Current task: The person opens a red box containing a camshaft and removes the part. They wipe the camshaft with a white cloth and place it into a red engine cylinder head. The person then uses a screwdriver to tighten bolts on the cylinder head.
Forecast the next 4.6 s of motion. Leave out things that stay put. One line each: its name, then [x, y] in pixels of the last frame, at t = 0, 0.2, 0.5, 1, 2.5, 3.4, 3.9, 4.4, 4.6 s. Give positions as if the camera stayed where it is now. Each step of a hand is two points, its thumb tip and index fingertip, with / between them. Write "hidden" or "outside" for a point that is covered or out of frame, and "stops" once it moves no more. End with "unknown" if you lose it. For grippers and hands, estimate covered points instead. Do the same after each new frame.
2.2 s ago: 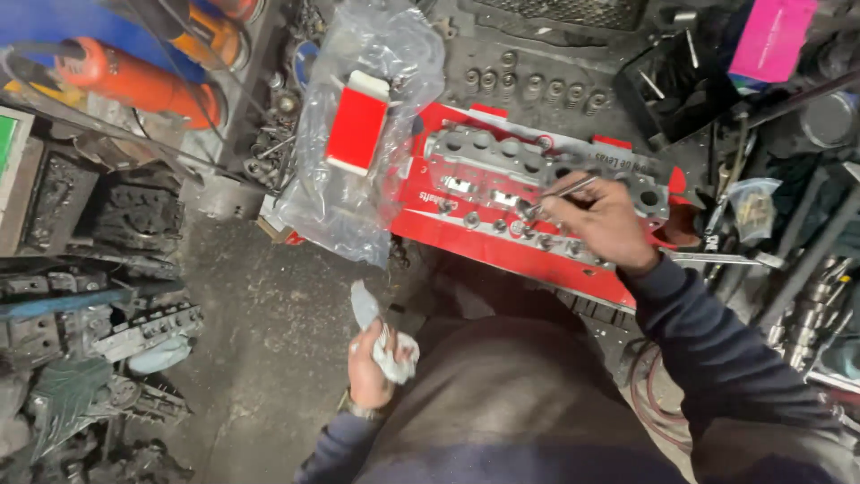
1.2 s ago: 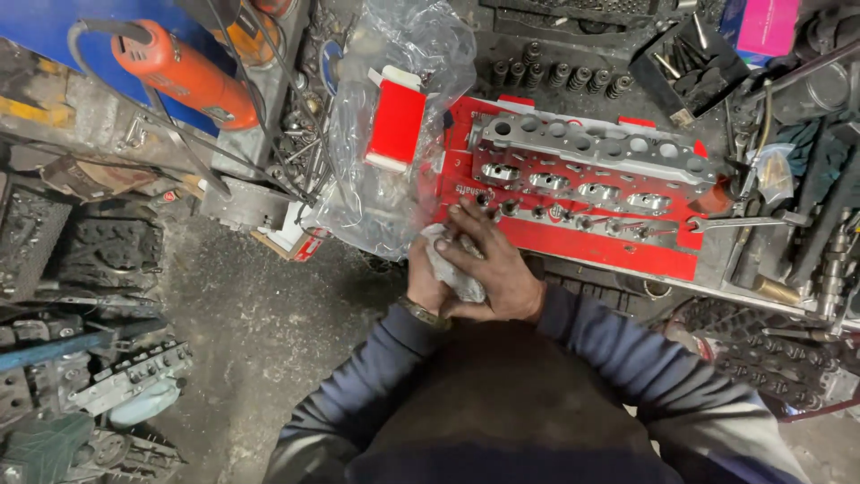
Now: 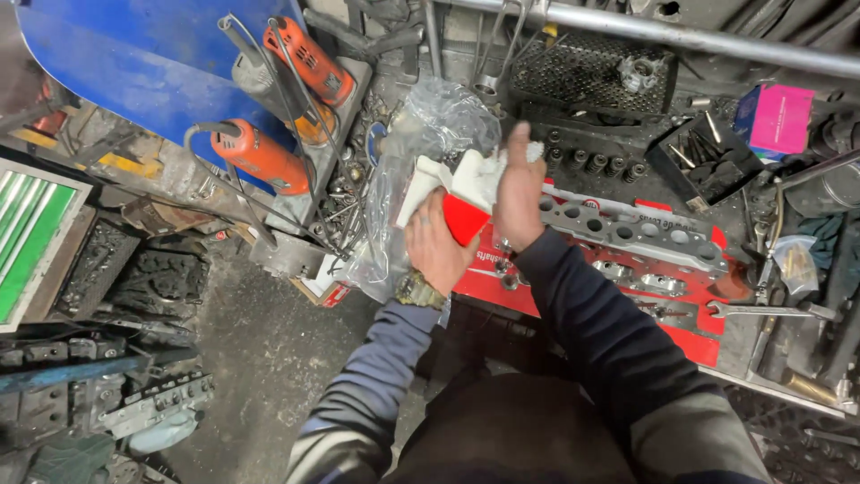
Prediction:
white cloth: [500, 164] [462, 182] [486, 221] hidden hidden hidden hidden hidden hidden
small red cardboard box: [465, 215] [460, 228] [466, 231] [490, 237] [375, 187] stops
dark used engine valve: hidden hidden hidden hidden hidden [696, 213] [634, 269] [596, 304] [600, 306]
shiny steel engine valve: hidden hidden hidden hidden [541, 284] [509, 290] [519, 282] stops
left hand: [476, 233]/[438, 188] [474, 241]/[443, 201] [479, 245]/[451, 203] [500, 246]/[480, 207] [505, 247]/[495, 238] [517, 295]/[503, 287] [525, 289]/[525, 287] [539, 287]/[537, 280] [547, 288]/[544, 279]
right hand: [513, 132]/[500, 148] [445, 177]/[456, 177] [475, 206]/[475, 204] [484, 209]/[491, 214] [695, 203]/[698, 187] [724, 202]/[718, 206] [651, 276]/[652, 257] [550, 307]/[582, 287] [552, 310]/[581, 285]

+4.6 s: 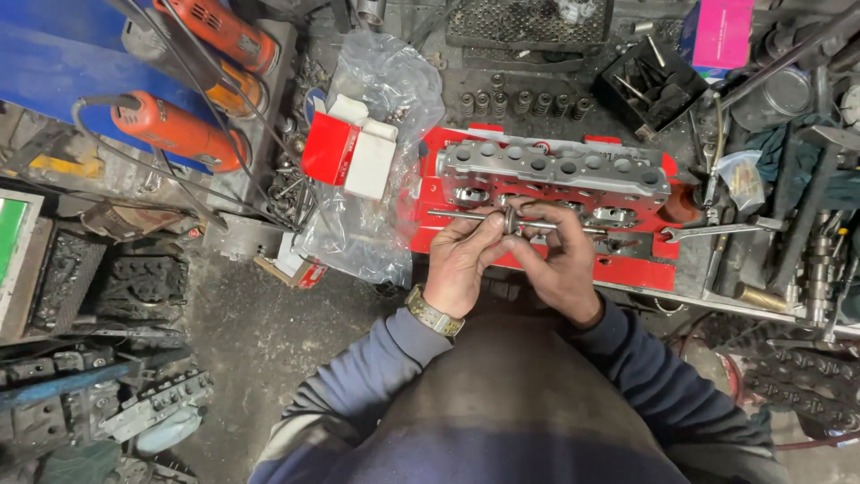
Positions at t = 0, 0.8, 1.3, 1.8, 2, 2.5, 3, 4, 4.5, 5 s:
dark used engine valve: [543, 225] [565, 226] [563, 223] [549, 219] [552, 235] [566, 222] [535, 214] [550, 215] [592, 182] [699, 127]
shiny steel engine valve: [473, 215] [488, 222] [490, 218] [466, 208] [480, 208] [496, 210] [518, 202] [496, 215] [469, 253] [469, 232]
left hand: [497, 219]/[495, 211] [535, 236]/[522, 211] [538, 231]/[526, 206] [509, 228]/[499, 204] [519, 239]/[511, 209] [505, 252]/[518, 216] [501, 248]/[520, 228] [490, 258]/[500, 233] [474, 262]/[463, 252] [470, 240]/[469, 224]
right hand: [498, 236]/[523, 206] [524, 237]/[554, 204] [521, 236]/[555, 203] [556, 254]/[597, 190] [589, 233]/[572, 220] [577, 221]/[569, 215] [538, 204]/[534, 200] [553, 203]/[549, 201] [604, 179]/[601, 177] [711, 124]/[712, 127]

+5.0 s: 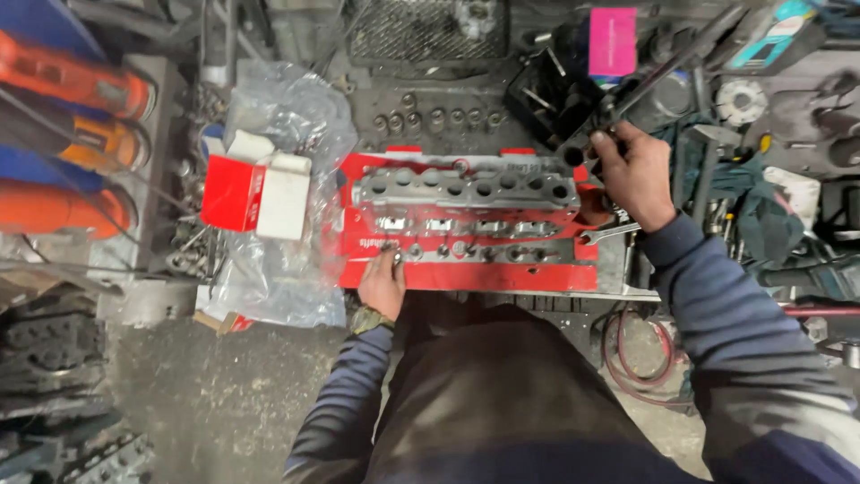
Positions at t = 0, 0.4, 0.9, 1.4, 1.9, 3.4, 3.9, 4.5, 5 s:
dark used engine valve: [591, 142] [575, 89] hidden hidden hidden hidden hidden hidden hidden
oil can with long thin spout: [593, 207] [593, 207] [593, 207] [593, 207] [592, 215] [430, 314] stops
shiny steel engine valve: [395, 258] [401, 248] hidden hidden hidden [368, 244] stops
left hand: [398, 265]/[395, 250] [416, 270]/[397, 256] [408, 380]/[416, 367] [445, 201]/[431, 153] [366, 285]/[364, 273] [371, 254]/[369, 239] stops
right hand: [600, 140]/[602, 142] [582, 84]/[589, 88] [575, 116]/[575, 126] [511, 310]/[463, 219] [600, 208]/[633, 176] [411, 340]/[407, 311] [411, 346]/[408, 318] [412, 347]/[409, 315] [415, 342]/[414, 314]

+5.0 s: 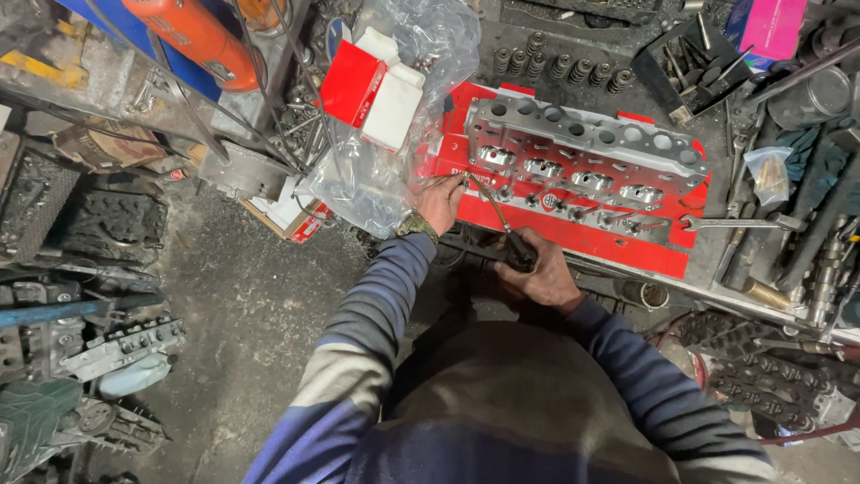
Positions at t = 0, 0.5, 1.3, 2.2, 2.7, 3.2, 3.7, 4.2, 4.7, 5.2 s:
oil can with long thin spout: [519, 251] [556, 255] [563, 252] [571, 251] [552, 257] [553, 260] [578, 266] [583, 266] stops
shiny steel engine valve: [485, 188] [485, 188] [485, 188] [485, 188] [485, 188] [488, 190] [490, 183] [492, 176] [498, 174] [491, 172]
left hand: [463, 189]/[466, 176] [466, 186]/[466, 180] [473, 169]/[477, 171] [478, 157]/[456, 110] [472, 203]/[476, 181] [490, 201]/[489, 188] [489, 189]/[486, 184] [500, 174]/[496, 169] [501, 175]/[496, 171] [493, 165]/[494, 165]
right hand: [498, 271]/[503, 244] [525, 271]/[531, 237] [533, 269]/[539, 234] [537, 268]/[545, 236] [526, 275]/[531, 245] [527, 278]/[536, 253] [546, 280]/[555, 255] [545, 282]/[555, 255] [550, 282]/[560, 251] [552, 278]/[560, 251]

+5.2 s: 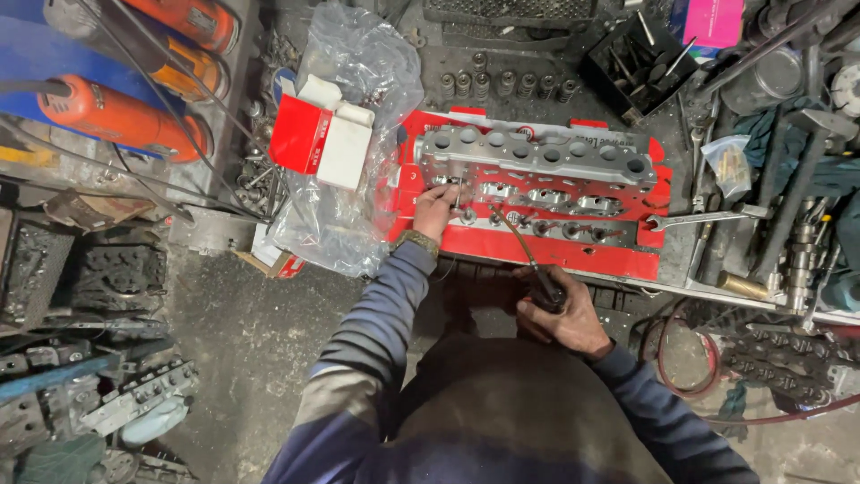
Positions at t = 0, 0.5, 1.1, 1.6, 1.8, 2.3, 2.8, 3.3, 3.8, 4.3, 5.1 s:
oil can with long thin spout: [547, 290] [545, 287] [545, 290] [528, 289] [530, 288] [530, 291] [564, 293] [567, 294] [563, 292] [564, 287] [559, 293]
shiny steel engine valve: [468, 215] [468, 215] [468, 215] [469, 212] [469, 211] [471, 208] [481, 204] [483, 194] [479, 193] [486, 191] hidden
left hand: [458, 183]/[461, 182] [462, 205]/[457, 140] [465, 174]/[473, 131] [462, 228]/[460, 207] [473, 224]/[470, 200] [474, 219]/[474, 208] [485, 210]/[483, 206] [484, 198]/[481, 193] [487, 200]/[477, 194] [478, 214]/[483, 208] [480, 185]/[495, 143]
right hand: [517, 306]/[522, 278] [519, 305]/[522, 276] [514, 309]/[519, 277] [500, 309]/[508, 276] [498, 307]/[507, 277] [506, 310]/[512, 285] [530, 312]/[538, 278] stops

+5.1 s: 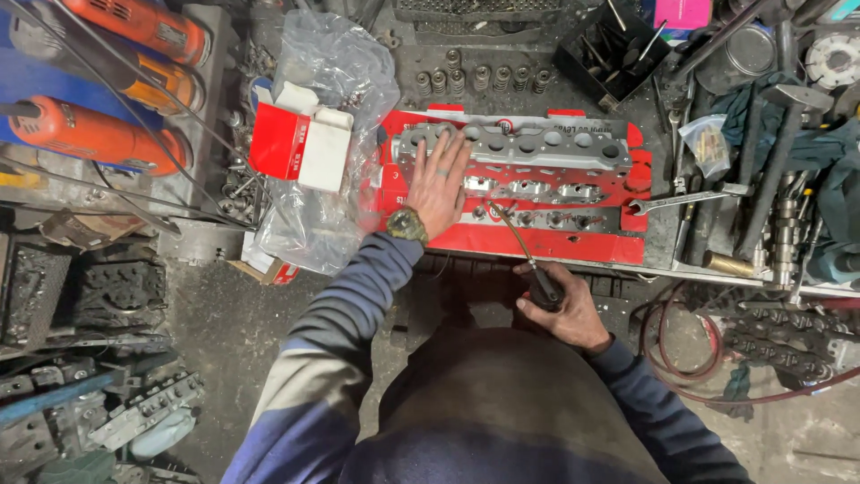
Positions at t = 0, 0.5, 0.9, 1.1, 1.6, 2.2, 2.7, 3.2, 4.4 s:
oil can with long thin spout: [543, 288] [541, 289] [535, 288] [543, 288] [556, 280] [558, 278] [560, 282] [558, 295] [577, 303]
shiny steel engine valve: [480, 214] [480, 211] [480, 208] [482, 208] [481, 197] [478, 192] [480, 190] hidden hidden
left hand: [461, 185]/[470, 143] [484, 221]/[479, 199] [482, 217]/[481, 208] [484, 218]/[482, 209] [484, 204]/[482, 202] [482, 201]/[476, 197] [487, 221]/[479, 184] [484, 187]/[488, 147] [507, 223]/[505, 215]
right hand: [517, 305]/[523, 268] [515, 307]/[522, 278] [511, 308]/[517, 279] [516, 307]/[522, 278] [523, 297]/[532, 267] [530, 295]/[537, 263] [533, 299]/[543, 265] [523, 312]/[537, 282] [545, 314]/[558, 289]

